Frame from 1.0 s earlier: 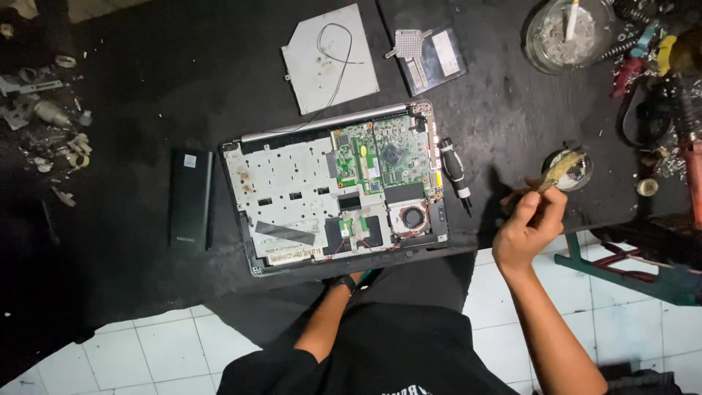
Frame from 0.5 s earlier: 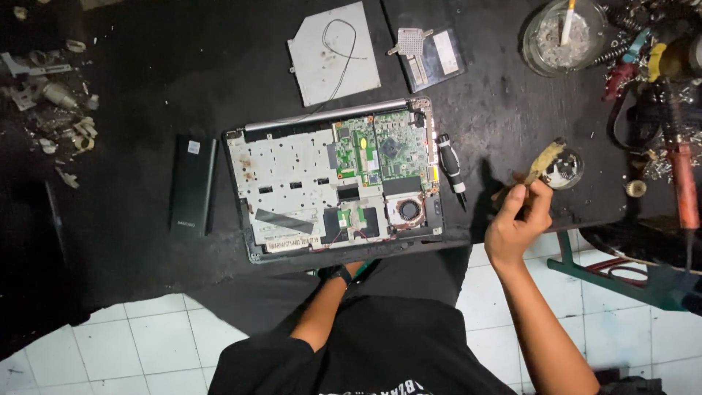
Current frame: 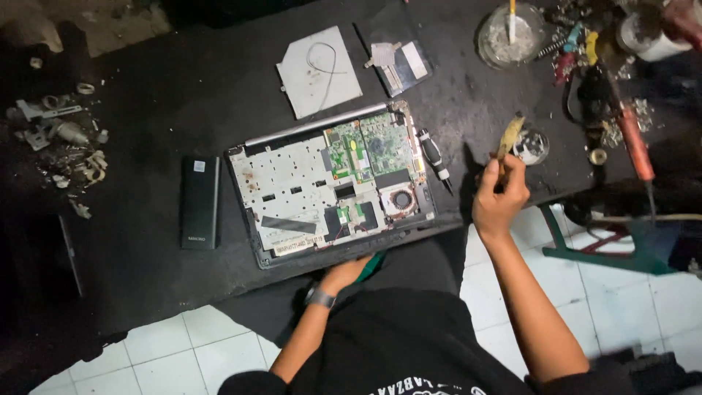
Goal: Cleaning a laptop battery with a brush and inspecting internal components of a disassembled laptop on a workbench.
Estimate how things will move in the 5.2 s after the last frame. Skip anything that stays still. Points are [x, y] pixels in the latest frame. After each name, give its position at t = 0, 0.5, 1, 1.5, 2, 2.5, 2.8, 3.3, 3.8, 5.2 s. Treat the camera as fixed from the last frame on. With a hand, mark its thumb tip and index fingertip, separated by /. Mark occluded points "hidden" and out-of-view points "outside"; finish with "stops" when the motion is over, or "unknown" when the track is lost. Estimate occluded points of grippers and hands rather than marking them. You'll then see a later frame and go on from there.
wooden-handled paintbrush: [503, 154] [508, 149] [509, 152] [517, 165] [494, 147] [475, 152] stops
left hand: [369, 265]/[368, 259] [280, 315]/[288, 321] [288, 300]/[291, 312] [296, 314]/[298, 326] [304, 309]/[307, 326] [330, 299]/[336, 318] [344, 296]/[348, 305] [424, 199]/[413, 170] stops
right hand: [501, 164]/[497, 162] [494, 164]/[497, 166] [496, 165]/[503, 165] [501, 166]/[512, 165] [492, 157]/[534, 135] [480, 162]/[491, 150] [501, 162]/[501, 156] [448, 176]/[446, 172] [423, 176]/[420, 170] [425, 177]/[418, 173]

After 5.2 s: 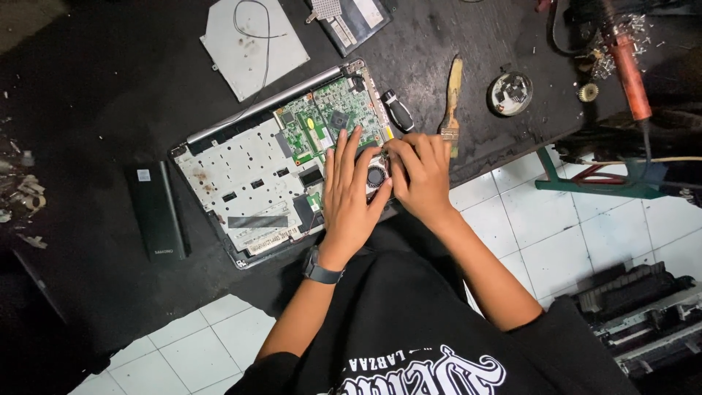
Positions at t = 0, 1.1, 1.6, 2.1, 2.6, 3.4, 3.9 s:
black and silver screwdriver: [400, 116] [416, 107] [431, 167] [425, 165] [410, 186] [412, 187] [419, 186]
left hand: [391, 178]/[379, 150] [356, 199]/[357, 179] [364, 203]/[355, 174] stops
right hand: [395, 150]/[387, 146] [413, 132]/[426, 116] [414, 186]/[460, 165] [413, 186]/[446, 168] [394, 200]/[415, 198] [391, 200]/[424, 196] [396, 196]/[430, 196]

